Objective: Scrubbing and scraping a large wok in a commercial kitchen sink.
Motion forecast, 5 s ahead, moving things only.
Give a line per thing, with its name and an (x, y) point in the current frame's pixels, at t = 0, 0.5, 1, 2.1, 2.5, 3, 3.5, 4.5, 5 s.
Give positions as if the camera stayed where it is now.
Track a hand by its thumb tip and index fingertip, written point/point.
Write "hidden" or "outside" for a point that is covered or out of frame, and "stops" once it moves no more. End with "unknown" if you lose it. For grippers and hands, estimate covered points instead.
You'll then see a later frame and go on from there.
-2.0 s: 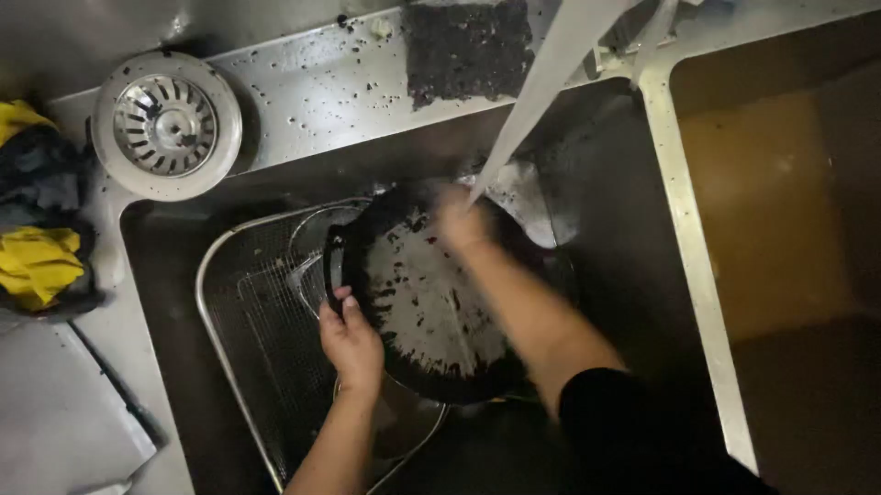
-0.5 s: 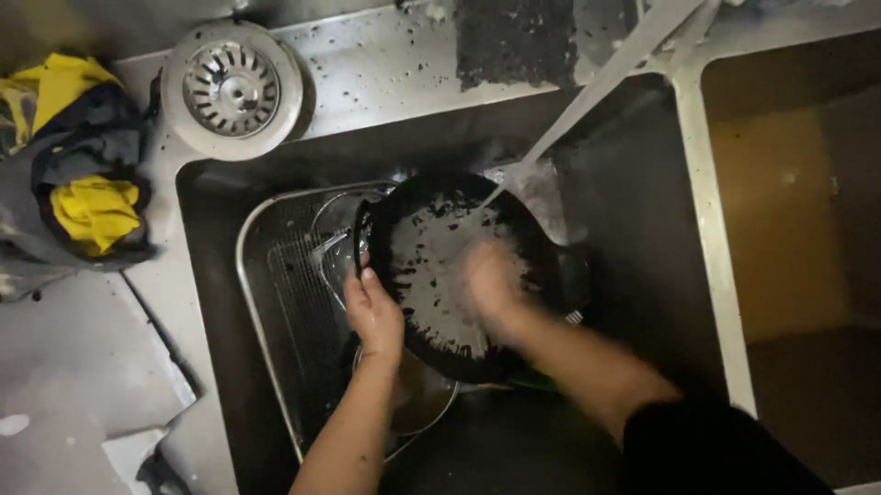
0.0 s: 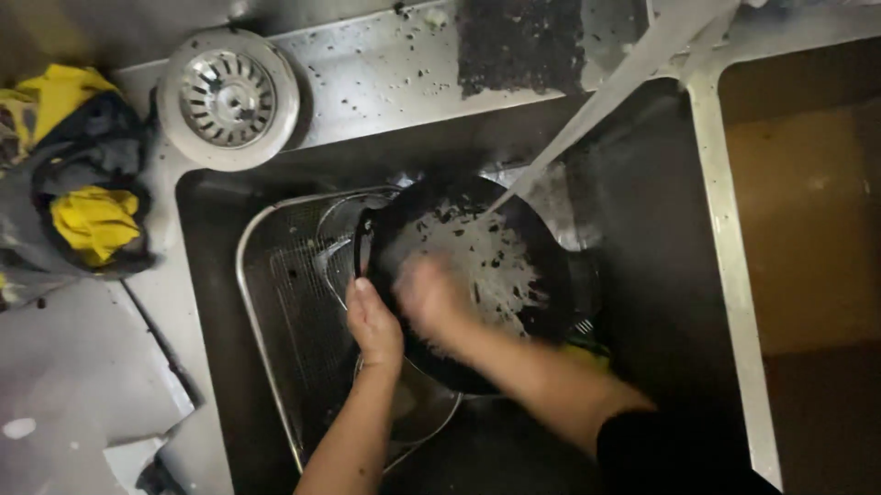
black two-handled wok: (471, 282) (474, 282) (473, 282) (455, 288) (388, 334) (486, 389) (472, 355) (504, 296) (498, 293)
dark grey scouring pad: (412, 272) (401, 218) (413, 211) (506, 231) (537, 208) (617, 199) (443, 215) (429, 276) (514, 241)
left hand: (363, 282)/(365, 267) (372, 281)/(364, 265) (368, 276)/(368, 260) (343, 269)/(340, 272) (222, 443)/(224, 403) (308, 461)/(354, 435) (396, 396)/(395, 371) (425, 295)/(420, 280) (414, 282)/(411, 270)
right hand: (413, 280)/(417, 274) (397, 229)/(403, 218) (410, 225)/(416, 225) (503, 227)/(515, 215) (533, 222)/(532, 188) (607, 237)/(647, 154) (451, 243)/(448, 206) (444, 287)/(448, 272) (492, 257)/(503, 254)

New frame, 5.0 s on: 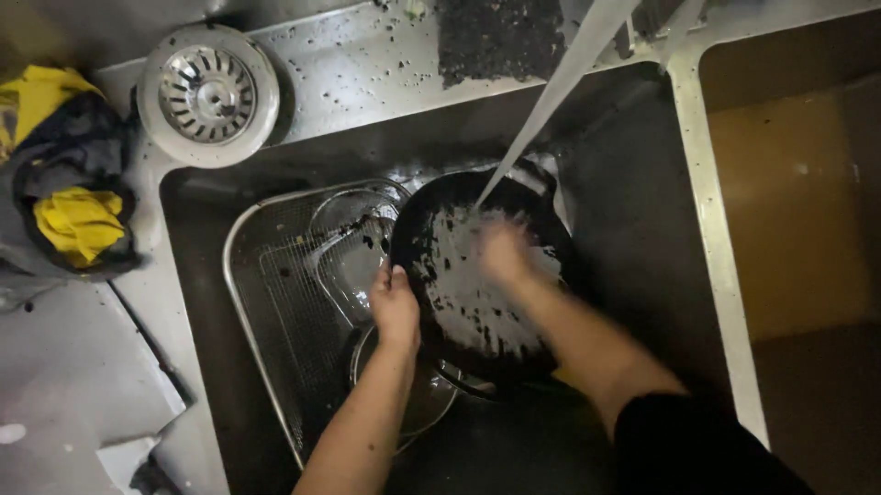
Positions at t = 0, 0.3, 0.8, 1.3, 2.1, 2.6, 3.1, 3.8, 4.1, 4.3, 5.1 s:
black two-handled wok: (483, 278) (489, 270) (483, 279) (487, 279) (496, 273) (490, 281) (484, 273) (496, 284) (501, 281) (492, 278) (489, 285)
dark grey scouring pad: (501, 227) (416, 267) (496, 184) (523, 182) (407, 264) (448, 201) (509, 173) (542, 197) (495, 226) (436, 263) (472, 208)
left hand: (399, 267)/(397, 256) (389, 261)/(395, 256) (393, 266)/(394, 250) (399, 274)/(391, 257) (384, 264)/(398, 260) (380, 268)/(392, 252) (410, 275)/(381, 250) (519, 319)/(527, 271) (453, 225)/(454, 193) (395, 222)/(392, 191) (412, 310)/(398, 302)
right hand: (479, 243)/(490, 240) (417, 274)/(420, 254) (488, 173)/(483, 192) (503, 189)/(496, 193) (426, 255)/(430, 243) (439, 211)/(443, 205) (497, 175)/(504, 168) (534, 208)/(546, 186) (494, 230)/(491, 221) (438, 278)/(436, 252) (465, 220)/(475, 198)

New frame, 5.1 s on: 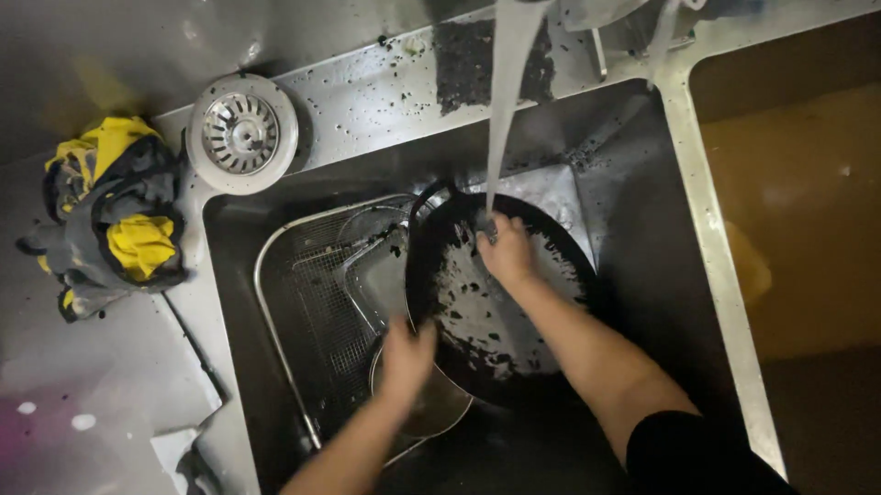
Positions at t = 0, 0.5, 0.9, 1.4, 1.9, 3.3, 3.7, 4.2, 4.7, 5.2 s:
black two-handled wok: (504, 300) (514, 307) (512, 304) (516, 307) (510, 298) (502, 299) (500, 296) (499, 300) (514, 306) (476, 305)
dark grey scouring pad: (486, 226) (516, 222) (526, 212) (460, 229) (433, 300) (549, 215) (543, 228) (537, 220) (559, 211) (424, 228)
left hand: (429, 323)/(417, 315) (426, 262)/(423, 250) (420, 261)/(417, 250) (422, 260)/(422, 252) (391, 245)/(419, 243) (425, 267)/(412, 250) (422, 267)/(407, 252) (450, 284)/(440, 247) (466, 230)/(468, 199) (382, 247)/(385, 243)
right hand: (479, 237)/(489, 217) (515, 207)/(512, 213) (511, 216)/(519, 209) (466, 224)/(466, 224) (429, 297)/(428, 289) (516, 224)/(518, 216) (518, 247)/(519, 243) (532, 234)/(540, 217) (553, 220)/(566, 205) (418, 234)/(428, 215)

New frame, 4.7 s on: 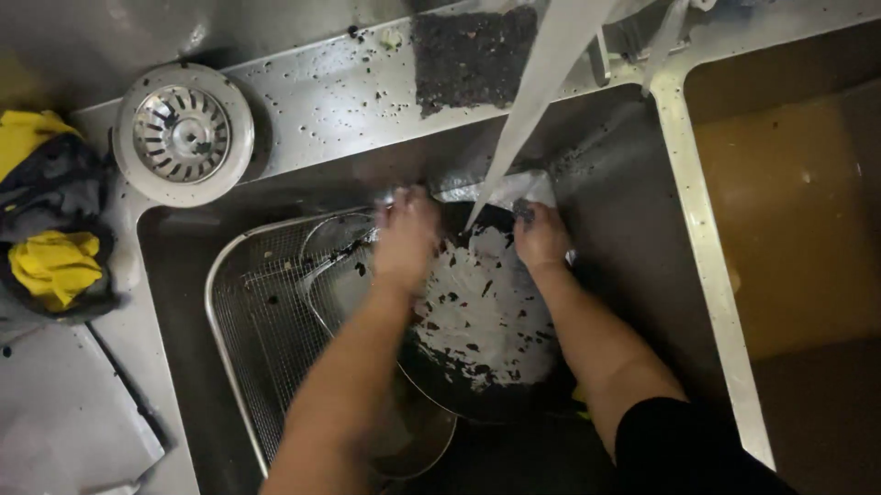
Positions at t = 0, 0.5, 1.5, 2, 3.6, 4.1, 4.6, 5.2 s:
black two-handled wok: (482, 311) (444, 315) (449, 321) (457, 324) hidden (472, 269) (454, 287) (451, 272)
dark grey scouring pad: (523, 210) (385, 235) (490, 212) (495, 207) (720, 336) (642, 365) (389, 292) (400, 247)
left hand: (429, 235)/(430, 202) (340, 257)/(343, 252) (387, 373)/(391, 380) (394, 376)/(398, 381) unknown
right hand: (518, 220)/(530, 204) (379, 242)/(389, 221) (474, 222)/(470, 224) (483, 213)/(490, 206) (775, 295)/(715, 275) (677, 290)/(634, 291) (401, 308)/(396, 286) (407, 240)/(400, 243)

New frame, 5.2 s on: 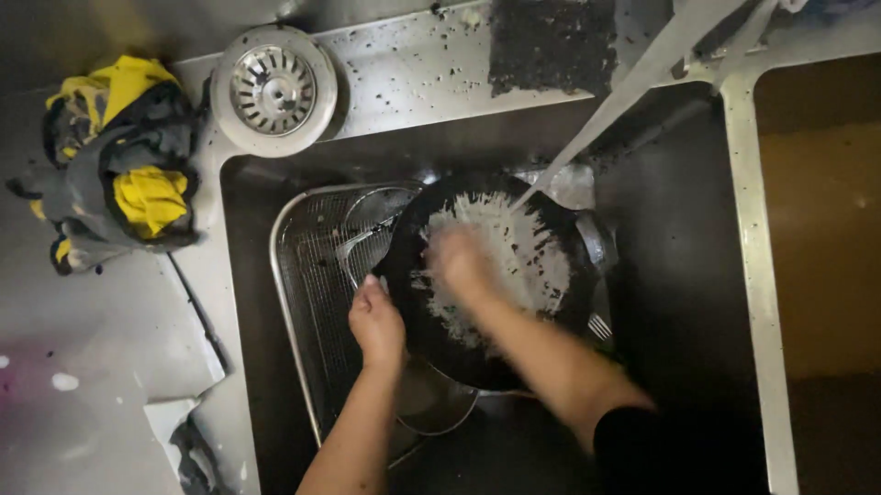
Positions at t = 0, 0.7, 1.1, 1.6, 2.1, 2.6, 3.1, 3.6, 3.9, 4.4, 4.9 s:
black two-handled wok: (490, 279) (495, 278) (496, 278) (494, 288) (485, 286) (494, 285) (494, 281) (506, 304) (520, 338) (529, 320) (500, 279)
dark grey scouring pad: (440, 247) (555, 193) (415, 303) (421, 237) (446, 286) (421, 282) (559, 264) (587, 301) (594, 247) stops
left hand: (370, 277)/(385, 298) (379, 283)/(393, 297) (373, 283)/(386, 286) (376, 281)/(382, 280) (371, 280)/(381, 281) (378, 284)/(385, 284) (386, 276)/(373, 259) (516, 213)/(505, 210) (625, 166)/(614, 194) (512, 260)/(484, 236) (561, 235)/(533, 190)
right hand: (448, 241)/(441, 243) (553, 197)/(557, 197) (420, 319)/(411, 296) (421, 244)/(427, 237) (447, 289)/(442, 265) (426, 287)/(432, 292) (555, 270)/(567, 256) (578, 324)/(584, 296) (634, 371)/(632, 334) (678, 416)/(672, 362) (753, 396)/(742, 345)

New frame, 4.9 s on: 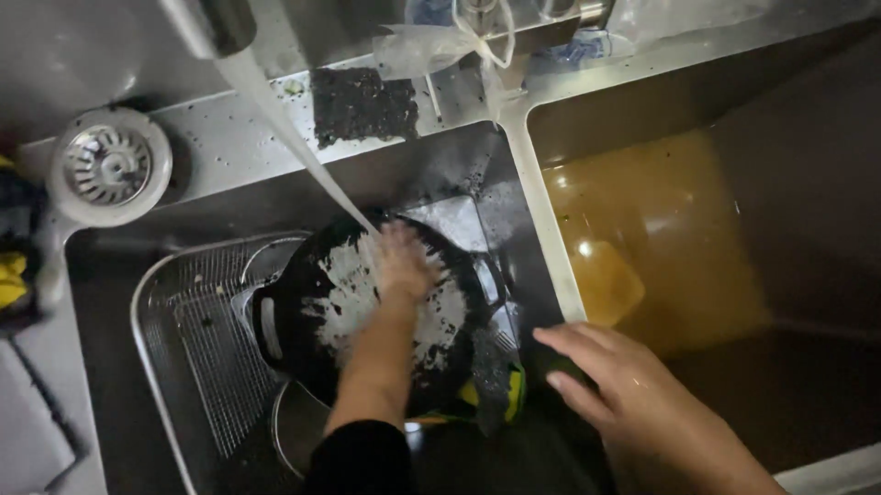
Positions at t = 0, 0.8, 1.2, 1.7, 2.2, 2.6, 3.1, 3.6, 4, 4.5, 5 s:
black two-handled wok: (381, 313) (423, 322) (412, 322) (409, 341) (393, 360) (393, 360) (393, 360) (393, 360) (393, 360) (393, 360) (398, 326)
white-handled metal scraper: (25, 447) (25, 447) (25, 447) (25, 447) (25, 447) (25, 447) (38, 425) outside (415, 428) (476, 363) (445, 359)
left hand: (441, 265)/(411, 227) (411, 359)/(405, 313) (462, 292)/(446, 258) (350, 361)/(344, 316) (297, 433)/(286, 431) outside outside outside outside outside/(432, 466) (394, 428)/(405, 373)
right hand: (553, 380)/(541, 335) (545, 379)/(533, 333) (536, 382)/(524, 337) (521, 400)/(505, 354) (527, 396)/(516, 355) (538, 341)/(531, 302) (485, 365)/(476, 330) outside (418, 476)/(421, 406) (476, 375)/(479, 376) (444, 384)/(455, 346)

